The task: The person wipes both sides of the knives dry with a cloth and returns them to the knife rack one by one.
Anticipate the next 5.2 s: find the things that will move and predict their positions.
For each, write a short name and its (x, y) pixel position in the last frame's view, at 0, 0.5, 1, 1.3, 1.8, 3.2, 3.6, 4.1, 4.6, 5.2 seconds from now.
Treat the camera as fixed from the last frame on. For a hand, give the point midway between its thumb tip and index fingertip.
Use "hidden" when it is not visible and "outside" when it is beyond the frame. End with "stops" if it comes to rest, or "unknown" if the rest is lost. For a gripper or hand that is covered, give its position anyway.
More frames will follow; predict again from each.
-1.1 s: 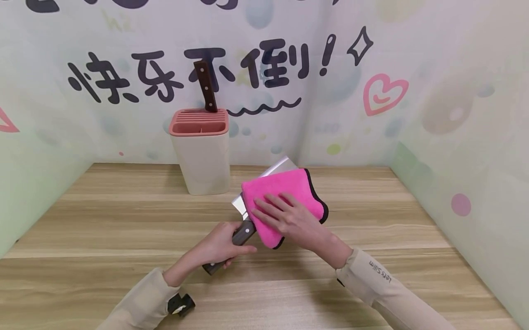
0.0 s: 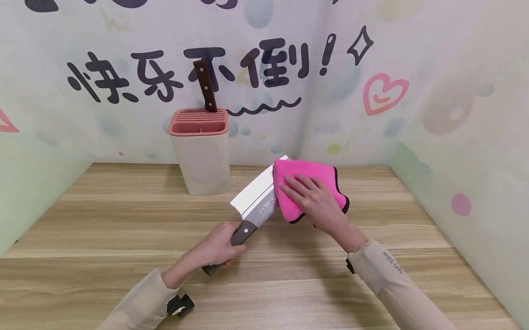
pink cloth with black trim: (308, 189) (318, 184) (316, 182) (313, 174) (309, 168) (278, 194) (281, 194) (289, 189) (304, 179) (312, 174)
left hand: (243, 244) (242, 243) (248, 241) (249, 236) (254, 229) (256, 228) (257, 232) (256, 233) (255, 236) (254, 237)
right hand: (289, 191) (299, 183) (307, 184) (311, 175) (306, 170) (259, 207) (263, 208) (271, 198) (284, 182) (295, 173)

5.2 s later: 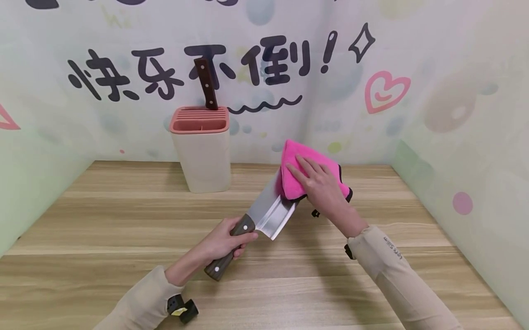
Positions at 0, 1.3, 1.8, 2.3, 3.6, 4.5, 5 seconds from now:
steel cleaver with gray-brown handle: (256, 213) (248, 212) (247, 213) (252, 209) (253, 210) (250, 206) (243, 209)
pink cloth with black trim: (312, 172) (281, 198) (279, 199) (289, 192) (314, 181) (291, 196) (281, 202)
left hand: (255, 235) (253, 229) (253, 229) (252, 231) (249, 236) (250, 228) (250, 225)
right hand: (296, 172) (262, 209) (261, 211) (272, 200) (294, 182) (270, 203) (263, 214)

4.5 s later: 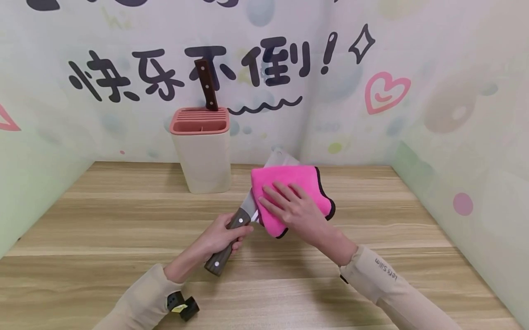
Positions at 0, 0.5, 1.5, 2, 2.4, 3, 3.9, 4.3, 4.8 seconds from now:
pink cloth with black trim: (291, 197) (281, 202) (301, 188) (314, 178) (319, 177) (314, 181) (287, 200) (286, 201) (293, 194)
right hand: (270, 203) (263, 214) (281, 193) (294, 179) (299, 177) (293, 183) (269, 211) (270, 214) (275, 202)

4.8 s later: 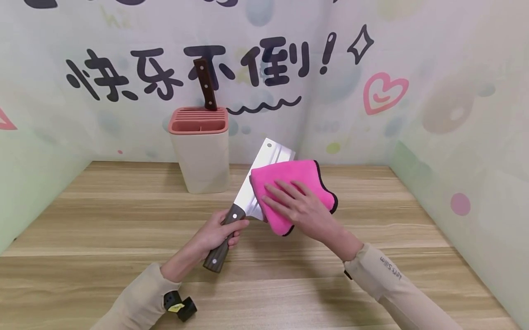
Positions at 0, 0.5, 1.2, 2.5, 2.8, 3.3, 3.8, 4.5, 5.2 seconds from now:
pink cloth with black trim: (292, 193) (303, 184) (319, 176) (292, 197) (284, 201) (281, 200) (292, 193) (309, 181) (315, 179)
right hand: (274, 202) (285, 188) (300, 176) (273, 203) (267, 211) (265, 211) (274, 197) (290, 181) (296, 179)

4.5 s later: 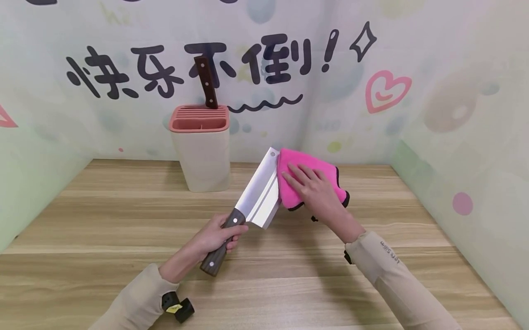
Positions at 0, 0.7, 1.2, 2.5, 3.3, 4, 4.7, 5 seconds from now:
pink cloth with black trim: (310, 180) (316, 178) (313, 182) (285, 202) (286, 199) (283, 205) (281, 207) (284, 198)
right hand: (291, 180) (297, 178) (294, 181) (265, 210) (267, 207) (264, 213) (260, 215) (262, 205)

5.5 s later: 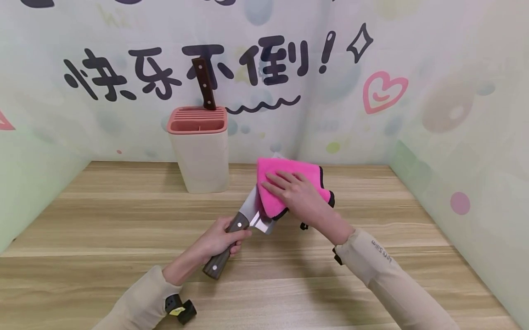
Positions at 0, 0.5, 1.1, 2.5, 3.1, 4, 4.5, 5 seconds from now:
pink cloth with black trim: (293, 185) (300, 173) (304, 171) (277, 192) (276, 190) (299, 175) (309, 173) (308, 176)
right hand: (271, 188) (281, 175) (287, 172) (258, 200) (258, 200) (278, 178) (290, 175) (288, 177)

